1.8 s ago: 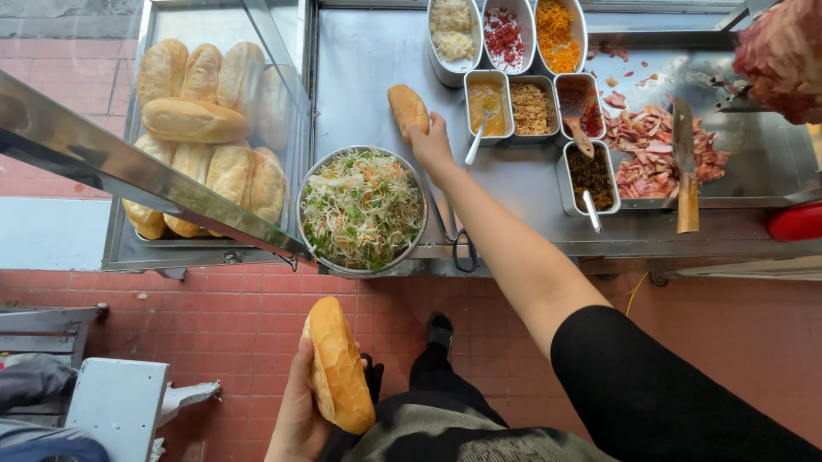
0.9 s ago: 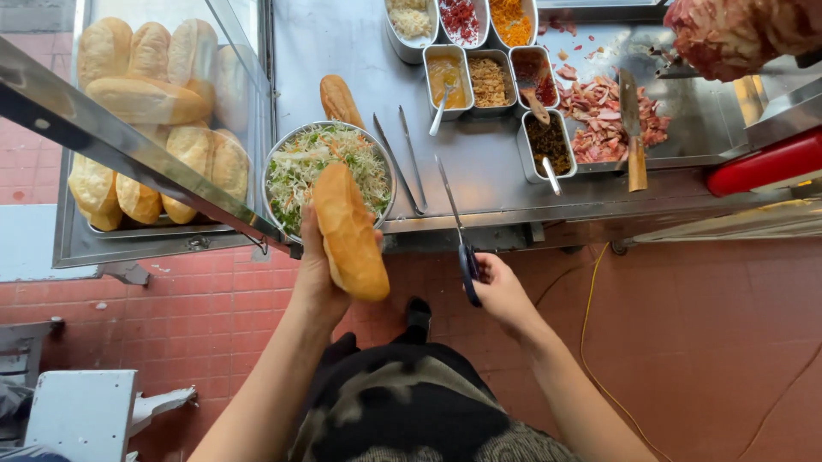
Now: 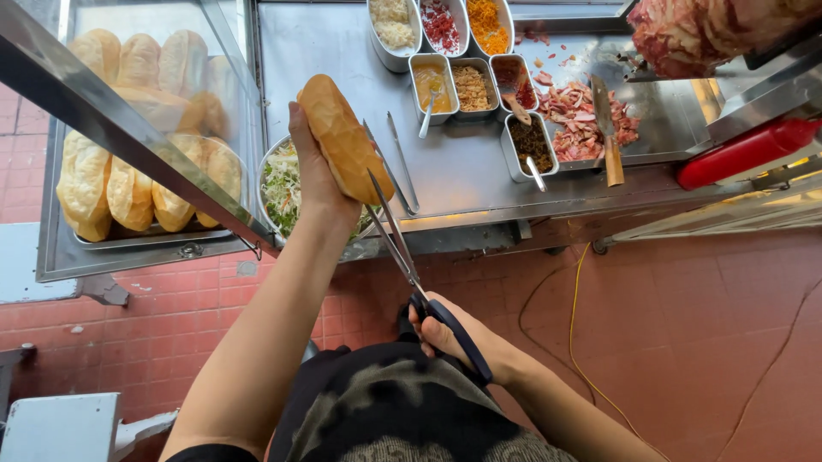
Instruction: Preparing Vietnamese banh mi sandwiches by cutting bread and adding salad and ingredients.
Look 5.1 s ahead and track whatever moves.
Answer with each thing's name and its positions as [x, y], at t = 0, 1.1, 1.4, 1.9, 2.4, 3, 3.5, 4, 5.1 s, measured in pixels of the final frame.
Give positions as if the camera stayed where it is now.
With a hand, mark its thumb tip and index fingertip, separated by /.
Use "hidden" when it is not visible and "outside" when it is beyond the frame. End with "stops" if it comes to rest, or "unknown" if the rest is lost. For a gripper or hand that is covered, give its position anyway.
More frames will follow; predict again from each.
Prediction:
short plump bread roll: [344, 139] [348, 156] [374, 169] [369, 199] [298, 227] [315, 281] [319, 291] [355, 256] [352, 278]
dark-handled scissors: [417, 285] [411, 268] [413, 254] [416, 250] [441, 274] [431, 178] [417, 154] stops
left hand: [285, 106]/[342, 114] [295, 127]/[343, 128] [347, 147]/[362, 143] [368, 197]/[350, 169] [288, 217]/[289, 205] [274, 269]/[311, 254] [305, 285]/[304, 270] [351, 263]/[333, 230] [309, 293]/[326, 254]
right hand: [427, 323]/[414, 326] [407, 284]/[418, 304] [413, 266]/[406, 288] [420, 266]/[410, 296] [443, 300]/[443, 314] [436, 205]/[448, 187] [386, 192]/[393, 172] [375, 278]/[374, 207] [376, 237]/[353, 251]

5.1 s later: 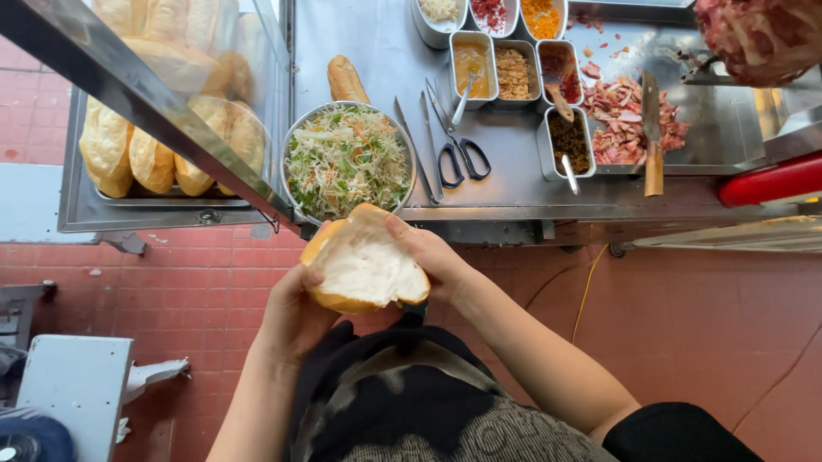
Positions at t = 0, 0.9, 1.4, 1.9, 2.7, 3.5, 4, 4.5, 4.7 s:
short plump bread roll: [365, 261] [289, 292] [321, 265] [309, 280] [321, 283] [324, 254] [321, 180] [320, 118] [335, 128]
metal tongs: [421, 149] [406, 138] [367, 225] [343, 183] [335, 183] [361, 185] [400, 149] [420, 155] [394, 138]
portion of shredded salad: hidden hidden hidden hidden hidden hidden [353, 100] [363, 122] [350, 103]
left hand: [320, 273]/[340, 232] [264, 291]/[270, 278] [298, 258]/[312, 248] [286, 273]/[304, 262] [298, 276]/[316, 267] [302, 246]/[319, 234] [302, 171]/[300, 159] [316, 119]/[264, 96] [326, 134]/[289, 105]
right hand: [393, 220]/[367, 232] [420, 187]/[429, 178] [402, 256]/[401, 219] [386, 210]/[386, 178] [369, 205]/[384, 168] [394, 211]/[397, 180] [437, 188]/[442, 147] [463, 181]/[454, 141] [434, 173]/[429, 136]

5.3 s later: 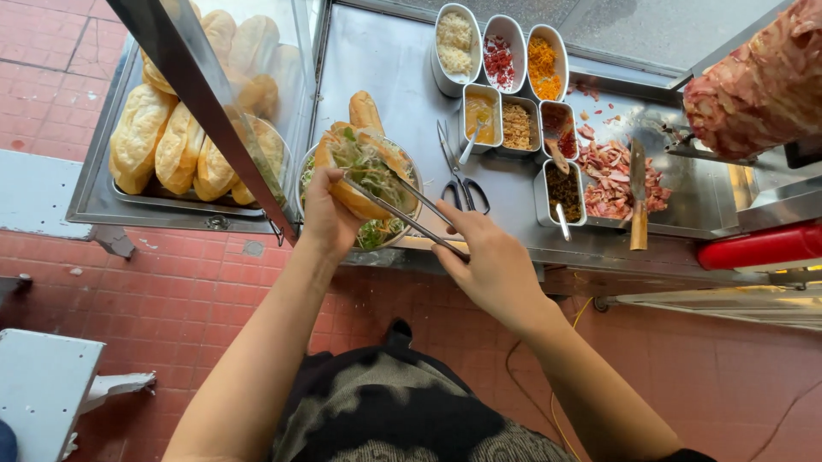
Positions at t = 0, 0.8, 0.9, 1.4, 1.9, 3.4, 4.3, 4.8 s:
short plump bread roll: [360, 172] [379, 186] [374, 186] [348, 188] [315, 248] [524, 203] [552, 201] [552, 201]
long bread roll: [167, 74] [167, 74] [167, 74] [167, 74] [167, 74] [167, 74] outside outside
metal tongs: [411, 212] [404, 216] [401, 212] [402, 207] [365, 173] [408, 204] stops
portion of shredded salad: [362, 167] [376, 185] [371, 187] [348, 188] [313, 252] [529, 204] hidden hidden
left hand: [338, 169]/[361, 151] [358, 191]/[356, 162] [354, 188]/[358, 165] [315, 182]/[351, 164] [272, 241]/[317, 216] [263, 276]/[258, 260] [255, 104]/[247, 84] [244, 113]/[232, 84]
right hand: [438, 249]/[440, 203] [423, 253]/[429, 216] [423, 257]/[431, 218] [421, 257]/[432, 221] [376, 210]/[394, 184] [515, 222]/[532, 236] [494, 260]/[491, 255] [496, 288]/[493, 281]

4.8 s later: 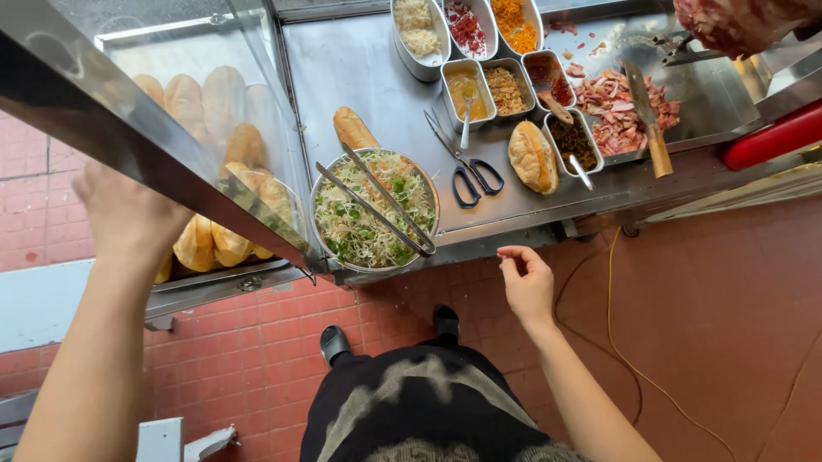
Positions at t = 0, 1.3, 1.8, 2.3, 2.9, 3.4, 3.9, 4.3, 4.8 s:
long bread roll: [64, 54] [411, 154] [406, 99] [470, 129] [547, 131] [571, 163] [465, 168] [402, 222] [408, 244]
dark-handled scissors: [462, 160] [502, 231] [514, 256] [491, 234] [500, 219] [527, 213] [514, 239] [466, 230] [452, 184]
left hand: [193, 183]/[169, 159] [335, 134]/[379, 128] [330, 71]/[375, 73] [372, 93]/[407, 95] [423, 104]/[424, 77] [456, 154]/[443, 110] [402, 163]/[391, 131] [332, 201]/[368, 187] [383, 229]/[354, 202]
right hand: [505, 255]/[500, 250] [490, 271]/[483, 253] [530, 289]/[485, 295] [487, 260]/[460, 264] [487, 242]/[470, 261] [524, 226]/[491, 261] [514, 262]/[500, 294] [459, 247]/[478, 261] [438, 216]/[440, 200]

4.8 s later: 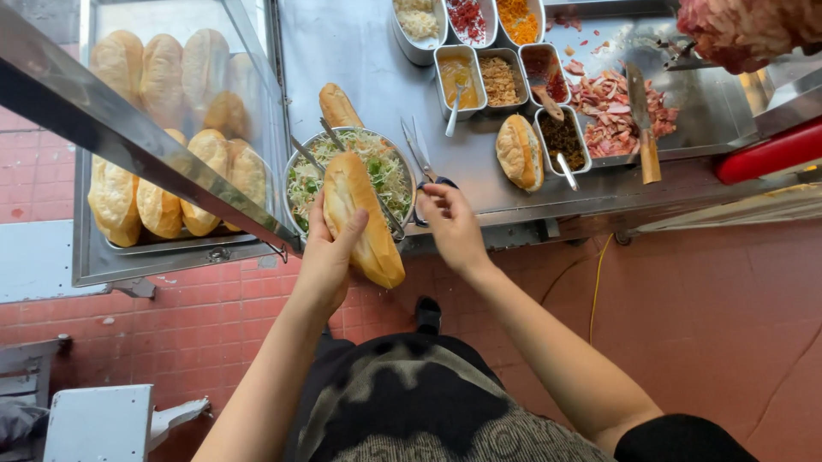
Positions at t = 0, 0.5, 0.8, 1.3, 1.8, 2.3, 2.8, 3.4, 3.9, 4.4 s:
long bread roll: [362, 219] [398, 232] [401, 235] [387, 214] [418, 236] [422, 240] [395, 241] [350, 280] [338, 282] [349, 272]
metal tongs: [322, 149] [322, 149] [322, 149] [322, 149] [322, 149] [322, 149] [322, 149] [347, 173] [352, 167] [409, 179]
left hand: [360, 210]/[336, 181] [397, 217]/[379, 182] [408, 229]/[384, 185] [407, 237]/[358, 193] [373, 260]/[386, 207] [396, 252]/[390, 203] [373, 238]/[375, 217] [342, 292]/[323, 257] [329, 287]/[313, 263] [340, 278]/[332, 252]
right hand: [421, 204]/[427, 188] [403, 262]/[431, 194] [408, 269]/[425, 197] [419, 257]/[421, 197] [445, 229]/[433, 210] [429, 221]/[435, 213] [418, 230]/[422, 205] [381, 221]/[386, 210] [387, 210]/[389, 190] [424, 213]/[440, 189]

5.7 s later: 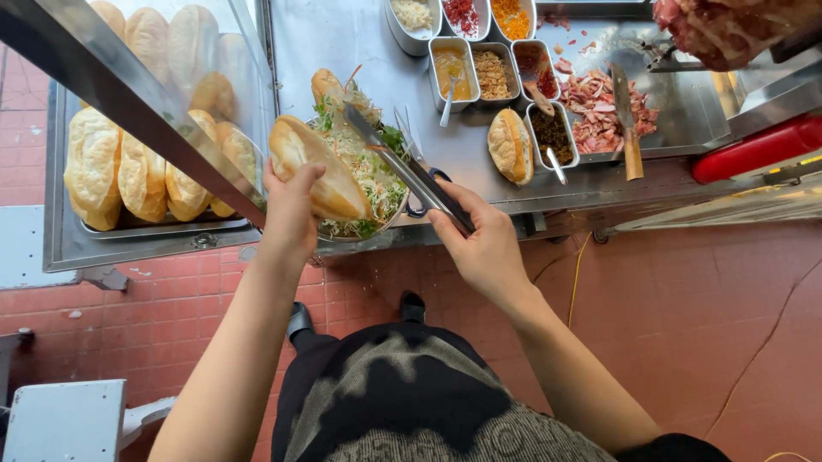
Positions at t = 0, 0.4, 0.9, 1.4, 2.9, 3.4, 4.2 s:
long bread roll: [319, 169] [338, 149] [344, 152] [355, 147] [307, 195] [296, 223] [294, 227]
metal tongs: [408, 169] [409, 187] [392, 187] [400, 180] [412, 159] [422, 159] [400, 165]
portion of shredded salad: [358, 124] [368, 144] [354, 144] [360, 151] [300, 202] [287, 233] [281, 233]
left hand: [318, 168]/[276, 151] [341, 156]/[295, 123] [335, 164]/[306, 121] [341, 165]/[314, 120] [265, 182]/[305, 164] [255, 211]/[300, 193] [257, 218]/[302, 201]
right hand: [433, 213]/[441, 182] [438, 222]/[443, 194] [416, 226]/[423, 192] [419, 220]/[424, 187] [430, 198]/[441, 175] [433, 181]/[436, 162] [422, 199]/[421, 176]

